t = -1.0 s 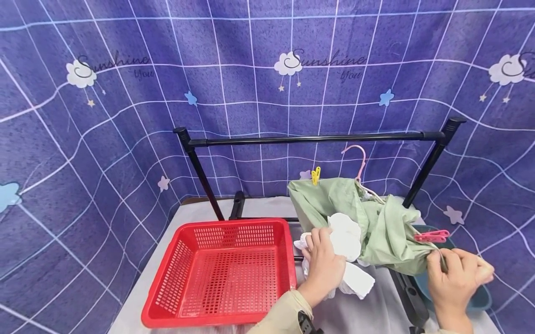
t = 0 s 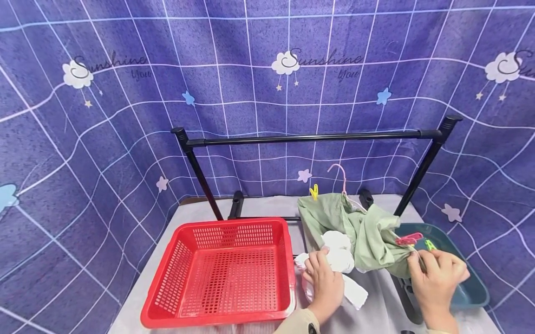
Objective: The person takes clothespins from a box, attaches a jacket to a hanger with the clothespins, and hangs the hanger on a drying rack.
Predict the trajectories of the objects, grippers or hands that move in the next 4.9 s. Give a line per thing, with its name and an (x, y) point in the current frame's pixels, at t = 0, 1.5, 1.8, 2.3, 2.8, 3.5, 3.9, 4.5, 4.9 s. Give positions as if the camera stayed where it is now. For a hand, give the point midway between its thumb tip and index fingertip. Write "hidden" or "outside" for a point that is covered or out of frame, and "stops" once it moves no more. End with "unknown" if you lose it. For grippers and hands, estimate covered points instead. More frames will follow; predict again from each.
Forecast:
white garment: (336, 264) (328, 266) (325, 266) (322, 266) (318, 266) (315, 270) stops
left hand: (326, 261) (316, 261) (319, 260) (327, 260) (334, 255) (297, 224) (265, 213) (239, 212) (214, 209)
right hand: (414, 254) (407, 245) (406, 245) (406, 245) (406, 245) (405, 244) (403, 241) (399, 242) (397, 244)

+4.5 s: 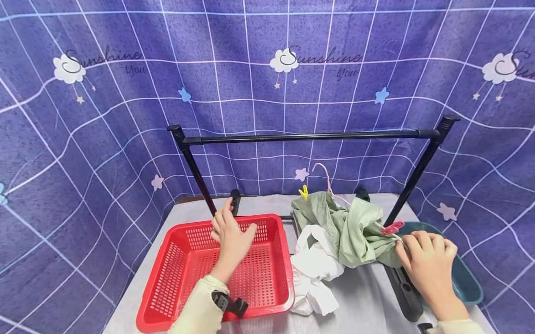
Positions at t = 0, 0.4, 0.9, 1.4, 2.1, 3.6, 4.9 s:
left hand: (236, 211) (212, 209) (189, 209) (179, 202) (186, 194) (199, 190) (200, 191)
right hand: (397, 241) (395, 244) (390, 248) (385, 246) (384, 247) (391, 247) (405, 247)

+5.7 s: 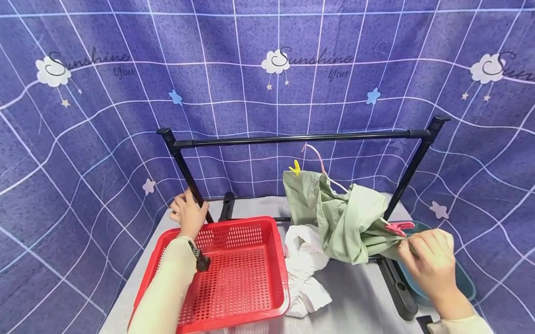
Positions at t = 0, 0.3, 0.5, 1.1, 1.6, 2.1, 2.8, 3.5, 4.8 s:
light green jacket pinned to a pink hanger: (344, 217) (345, 214) (345, 212) (349, 206) (351, 206) (348, 207) (341, 207) (333, 208) (335, 210)
right hand: (404, 243) (406, 240) (406, 239) (410, 238) (408, 238) (401, 239) (391, 243) (381, 245) (385, 245)

